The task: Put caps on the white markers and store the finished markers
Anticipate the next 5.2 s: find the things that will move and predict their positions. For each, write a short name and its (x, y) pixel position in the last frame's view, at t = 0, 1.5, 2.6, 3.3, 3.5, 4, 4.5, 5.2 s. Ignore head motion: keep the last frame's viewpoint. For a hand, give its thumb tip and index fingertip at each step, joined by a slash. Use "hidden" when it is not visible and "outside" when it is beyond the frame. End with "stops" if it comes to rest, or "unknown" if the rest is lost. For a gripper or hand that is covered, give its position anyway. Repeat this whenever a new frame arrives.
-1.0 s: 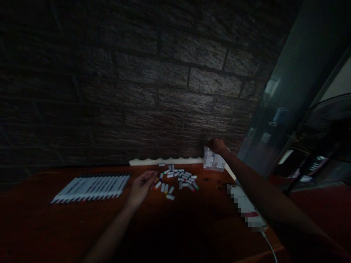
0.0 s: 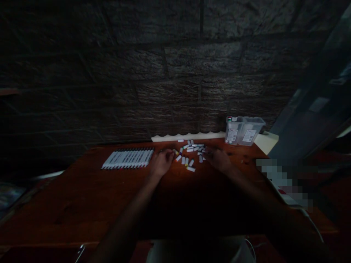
white marker with yellow tips: hidden (179, 157) (178, 156) (187, 165) (177, 156) (160, 151) (172, 151) (175, 148)
white cap with yellow end: (191, 169) (191, 169) (194, 158) (192, 156) (177, 146) (152, 142) (161, 141) (161, 141)
white cap with yellow end: (186, 161) (186, 161) (186, 161) (186, 161) (186, 161) (188, 164) (188, 162) (191, 156)
left hand: (173, 154)/(173, 153) (178, 157)/(179, 150) (180, 156)/(180, 149) (188, 169)/(190, 165) (173, 151)/(178, 160) (148, 139)/(160, 150) (168, 142)/(171, 142) (170, 144)/(171, 142)
right hand: (205, 154)/(205, 152) (202, 161)/(201, 163) (197, 162)/(193, 161) (199, 157)/(193, 152) (200, 156)/(195, 145) (187, 170)/(185, 164) (191, 168)/(188, 160) (194, 162)/(191, 156)

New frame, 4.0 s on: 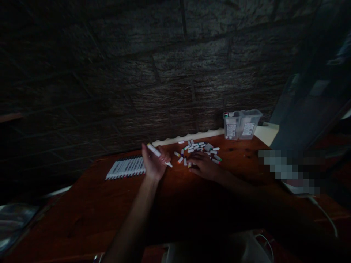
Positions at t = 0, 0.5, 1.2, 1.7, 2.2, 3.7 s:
white marker with yellow tips: (159, 155) (170, 153) (173, 150) (183, 155) hidden (162, 160)
white cap with yellow end: (150, 147) (159, 144) (159, 145) (170, 158) hidden (170, 171)
white cap with yellow end: (190, 164) (189, 162) (191, 155) (195, 152) hidden (154, 149)
left hand: (146, 144)/(160, 153) (167, 145)/(170, 144) (169, 146)/(170, 145) (182, 158)/(180, 155) unknown
right hand: (190, 170)/(186, 164) (192, 167)/(188, 161) (194, 161)/(191, 155) (199, 151)/(198, 149) (201, 148)/(197, 145) (203, 150)/(200, 152)

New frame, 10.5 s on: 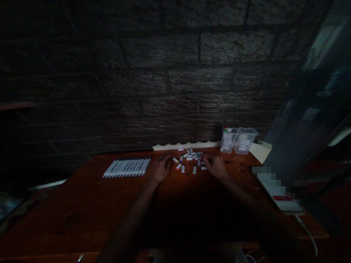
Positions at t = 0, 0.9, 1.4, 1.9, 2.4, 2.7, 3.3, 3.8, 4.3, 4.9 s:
white dual-tip marker: (146, 167) (150, 164) (152, 163) (170, 155) (171, 157) (172, 159) (172, 164) (169, 162) (168, 162) (171, 163)
right hand: (202, 155)/(205, 164) (202, 157)/(204, 165) (201, 158)/(205, 166) (201, 159)/(204, 166) (201, 159)/(203, 166) (201, 160)/(202, 166) (201, 164)/(199, 165) stops

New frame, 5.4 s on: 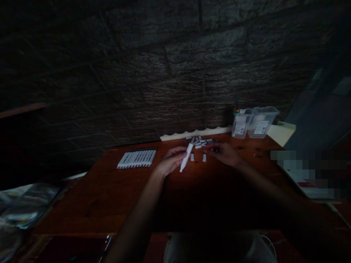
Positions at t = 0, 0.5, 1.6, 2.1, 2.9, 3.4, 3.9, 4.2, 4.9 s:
white dual-tip marker: (186, 156) (194, 164) hidden (218, 143) (214, 149) (213, 151) (231, 138) (225, 141) (224, 141)
left hand: (186, 155)/(187, 149) (196, 163)/(197, 157) (196, 161)/(199, 154) (197, 156)/(196, 151) stops

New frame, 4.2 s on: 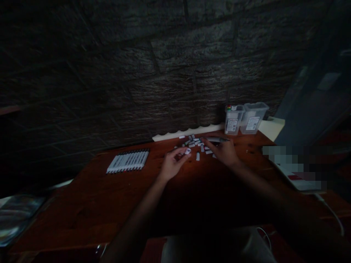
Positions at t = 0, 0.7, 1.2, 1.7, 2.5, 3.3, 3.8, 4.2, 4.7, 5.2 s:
white dual-tip marker: (217, 140) (216, 139) (215, 139) (213, 137) (221, 134) (214, 141) (209, 146) (208, 145) (205, 141) (202, 144)
white marker cap: hidden hidden hidden hidden hidden hidden (193, 153) (188, 151) stops
left hand: (190, 156)/(189, 150) (191, 157)/(189, 152) (190, 156)/(187, 152) (190, 156)/(188, 151) (186, 155)/(184, 149) (188, 154)/(188, 153) (196, 161)/(196, 155) (190, 153)/(190, 150) (188, 153)/(189, 151) (191, 156)/(191, 152)
right hand: (205, 140)/(203, 138) (205, 140)/(203, 138) (204, 140)/(202, 140) (201, 141)/(203, 146) (210, 135)/(211, 142) (212, 157)/(207, 151) (195, 153)/(198, 145) (198, 144)/(195, 144) (203, 137)/(203, 142) (198, 144)/(198, 148)

